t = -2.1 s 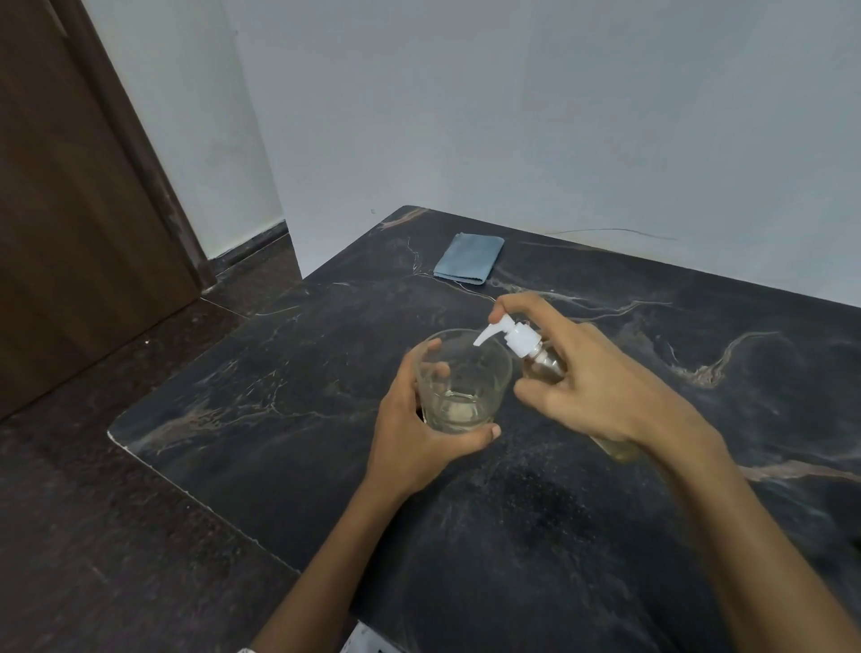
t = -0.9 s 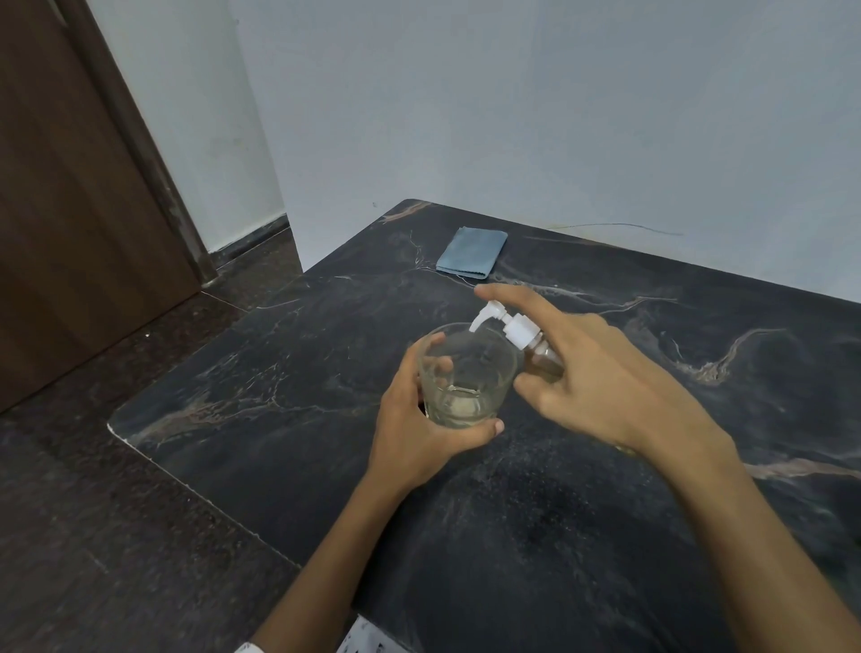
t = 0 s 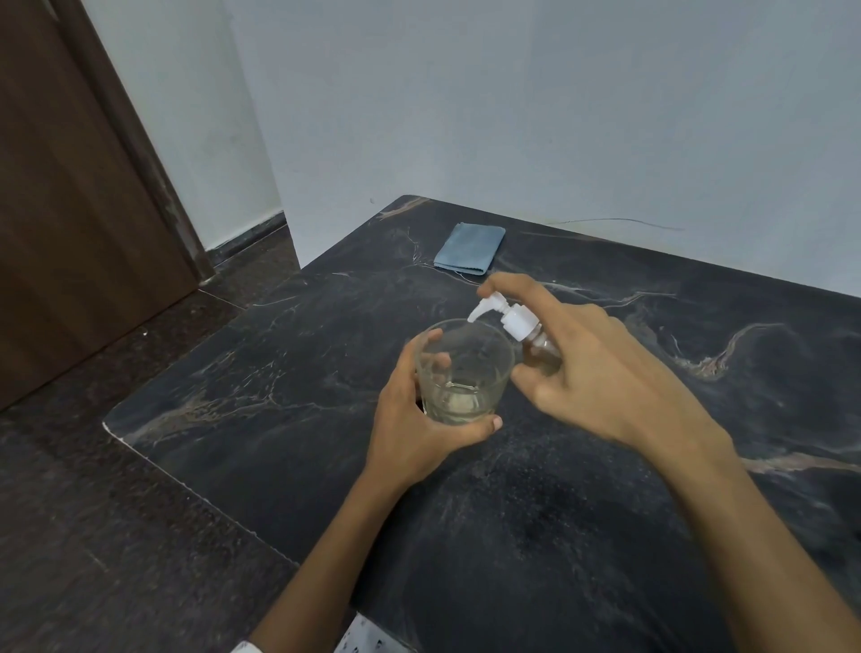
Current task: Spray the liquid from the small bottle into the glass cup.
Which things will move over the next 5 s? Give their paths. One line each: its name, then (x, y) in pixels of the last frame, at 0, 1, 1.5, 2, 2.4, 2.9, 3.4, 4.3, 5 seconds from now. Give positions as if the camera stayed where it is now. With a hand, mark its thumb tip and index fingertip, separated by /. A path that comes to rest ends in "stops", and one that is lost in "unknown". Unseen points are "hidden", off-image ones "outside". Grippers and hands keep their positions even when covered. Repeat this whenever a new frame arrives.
clear glass cup: (464, 373) (464, 373) (464, 373) (462, 373) (464, 380) (463, 379) (458, 372) (573, 237) (576, 243)
small pump bottle: (542, 350) (547, 354) (552, 345) (628, 319) (637, 363) (631, 401) (631, 364) (666, 238) (665, 248)
left hand: (502, 428)/(449, 332) (502, 427)/(450, 331) (502, 428)/(453, 334) (500, 426)/(452, 351) (507, 428)/(458, 353) (508, 427)/(453, 351) (493, 424)/(450, 361) (597, 265)/(558, 232) (609, 256)/(564, 236)
right hand: (517, 365)/(472, 283) (525, 366)/(483, 289) (526, 358)/(487, 252) (590, 300)/(627, 175) (617, 380)/(610, 229) (626, 430)/(597, 373) (621, 386)/(607, 345) (654, 224)/(673, 205) (652, 239)/(671, 215)

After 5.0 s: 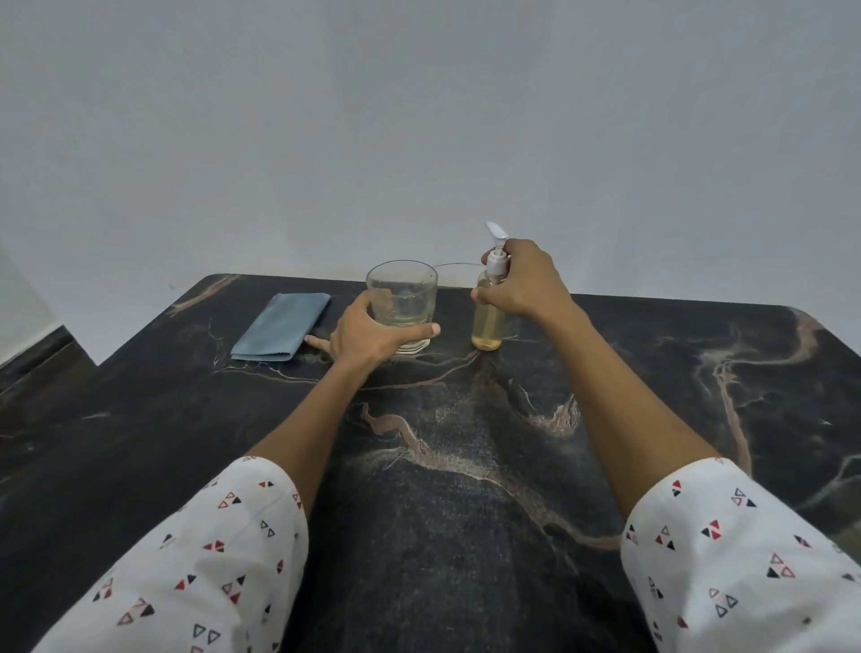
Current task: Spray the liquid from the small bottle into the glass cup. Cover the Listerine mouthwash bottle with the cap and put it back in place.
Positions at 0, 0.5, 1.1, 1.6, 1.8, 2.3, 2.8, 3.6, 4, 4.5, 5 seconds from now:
left hand: (437, 314)/(391, 296) (434, 326)/(344, 282) (477, 548)/(453, 496) outside outside outside/(772, 612) outside/(843, 538) outside outside outside outside
right hand: (474, 289)/(487, 258) (464, 298)/(492, 265) (579, 587)/(594, 579) outside outside outside outside outside outside outside outside

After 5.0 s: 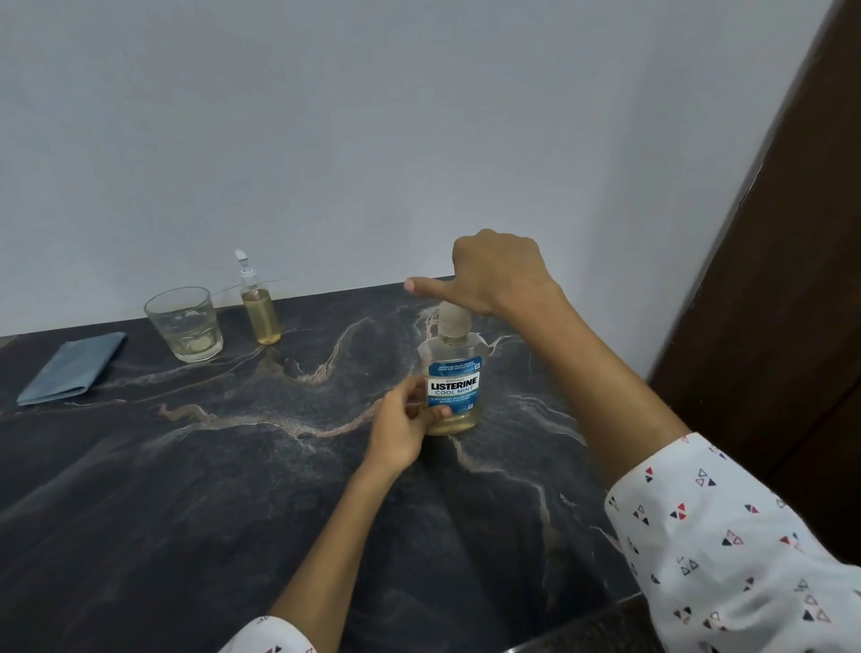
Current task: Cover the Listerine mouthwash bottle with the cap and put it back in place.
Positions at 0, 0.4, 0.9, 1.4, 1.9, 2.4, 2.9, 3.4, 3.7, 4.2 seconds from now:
Listerine mouthwash bottle: (453, 381) (454, 381) (453, 381) (453, 381) (453, 381) (452, 380) (417, 338) (346, 282) (349, 282) (352, 286)
translucent bottle cap: (455, 319) (454, 325) (453, 321) (453, 317) (454, 317) (455, 316) (415, 272) (341, 229) (342, 233) (347, 236)
left hand: (450, 405)/(441, 378) (450, 406)/(444, 380) (449, 404)/(441, 379) (449, 409)/(439, 379) (438, 419)/(430, 380) (417, 433)/(411, 391) (387, 401)/(384, 350) (333, 335)/(322, 295) stops
right hand: (403, 278)/(474, 283) (424, 311)/(462, 302) (418, 275)/(482, 298) (480, 386)/(469, 392) (482, 407)/(472, 392) (483, 415)/(475, 391) (449, 370)/(447, 350) (375, 318)/(374, 295) stops

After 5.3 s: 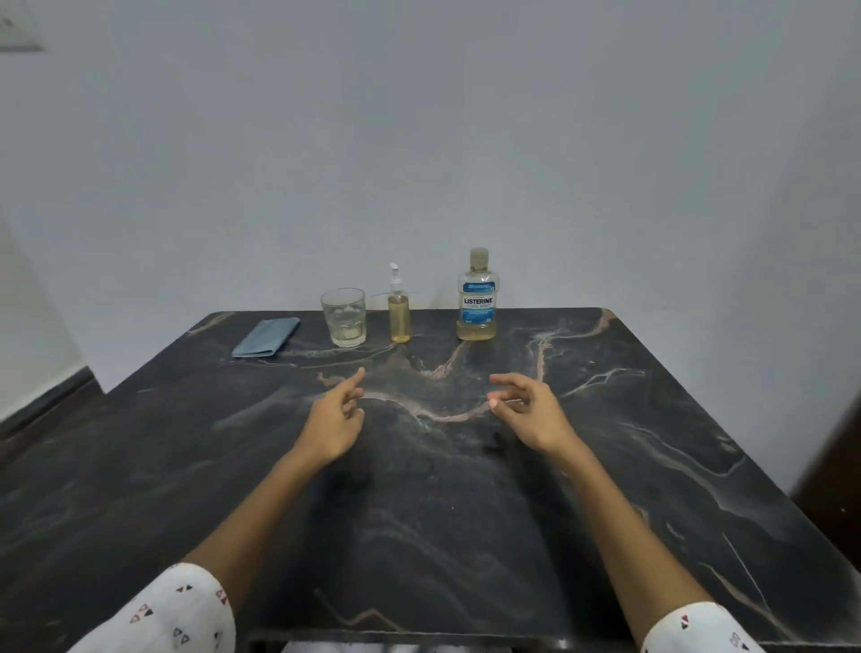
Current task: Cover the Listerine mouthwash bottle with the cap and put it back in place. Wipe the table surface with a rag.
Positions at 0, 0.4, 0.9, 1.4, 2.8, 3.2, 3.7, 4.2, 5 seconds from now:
folded blue rag: (266, 338) (266, 338) (266, 338) (265, 336) (200, 452) (153, 494) (103, 499) (91, 512) (90, 478)
left hand: (357, 411)/(357, 368) (285, 418)/(277, 374) (216, 406)/(205, 369) (242, 363)/(231, 335) (174, 457)/(175, 452) (117, 515)/(131, 501) outside outside outside
right hand: (488, 401)/(488, 380) (382, 389)/(379, 375) (268, 369)/(263, 373) (252, 353)/(258, 337) (218, 448)/(205, 451) (115, 502)/(149, 461) (10, 517)/(38, 468) (20, 543)/(28, 492) (26, 497)/(34, 460)

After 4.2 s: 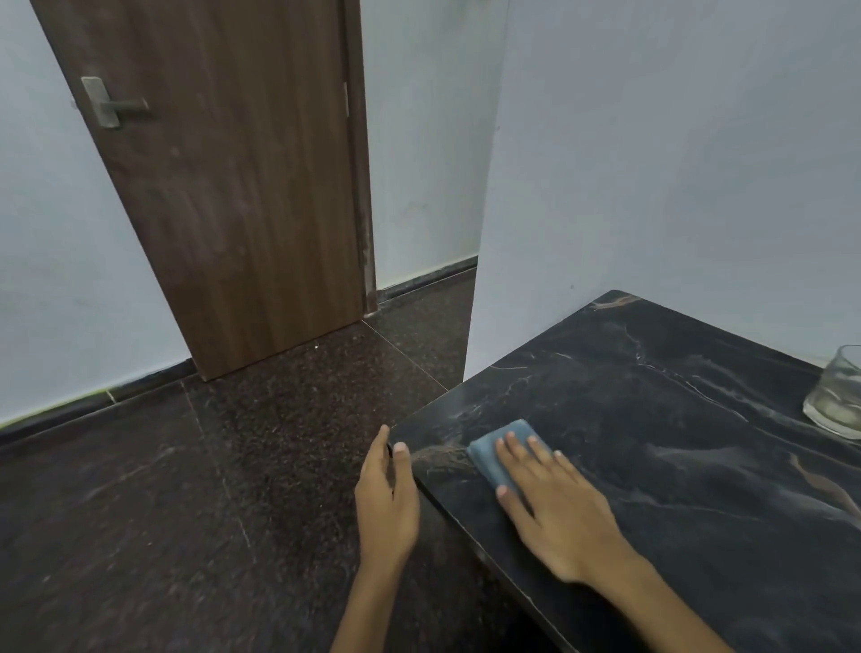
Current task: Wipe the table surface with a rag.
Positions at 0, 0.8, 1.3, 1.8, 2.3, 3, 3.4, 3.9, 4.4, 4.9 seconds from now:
folded blue rag: (525, 469) (515, 423) (529, 495) (512, 515) (562, 468) (623, 487) (672, 640) (643, 590) (791, 614) outside
left hand: (401, 441)/(384, 418) (397, 445)/(398, 427) (430, 485)/(409, 442) (439, 526)/(423, 471) (479, 530)/(455, 479) (494, 540)/(493, 477) (503, 551)/(508, 494) (561, 579)/(554, 513) (606, 601)/(597, 524) (643, 612)/(613, 532)
right hand: (499, 479)/(501, 426) (492, 424)/(496, 389) (507, 504)/(506, 448) (484, 520)/(475, 463) (531, 458)/(542, 417) (588, 474)/(598, 435) outside/(631, 572) (617, 593)/(602, 524) (765, 602)/(759, 538) outside

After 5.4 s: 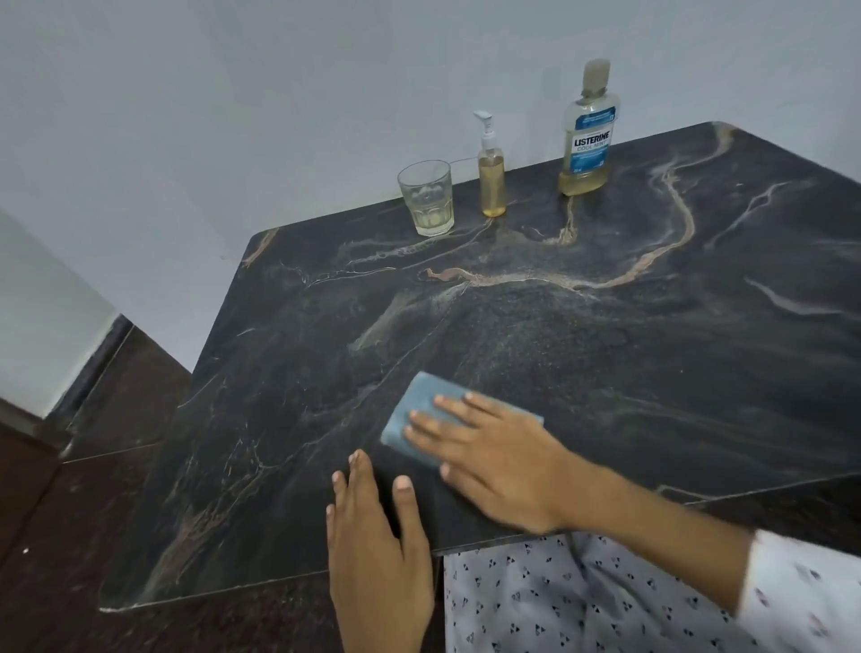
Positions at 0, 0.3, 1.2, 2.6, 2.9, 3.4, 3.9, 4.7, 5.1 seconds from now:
folded blue rag: (451, 427) (567, 426) (579, 356) (732, 354) (613, 339) (835, 335) (731, 383) outside outside
left hand: (397, 477)/(353, 440) (402, 480)/(354, 440) (414, 466)/(364, 434) (554, 422)/(480, 377) (563, 415)/(495, 375) (633, 400)/(555, 354) (689, 400)/(606, 356) (804, 400)/(699, 347) outside/(762, 344)
right hand: (440, 457)/(405, 416) (581, 459)/(531, 416) (575, 371)/(548, 330) (721, 370)/(696, 323) (589, 355)/(569, 313) (821, 350)/(794, 302) (723, 409)/(684, 359) outside/(843, 349) outside

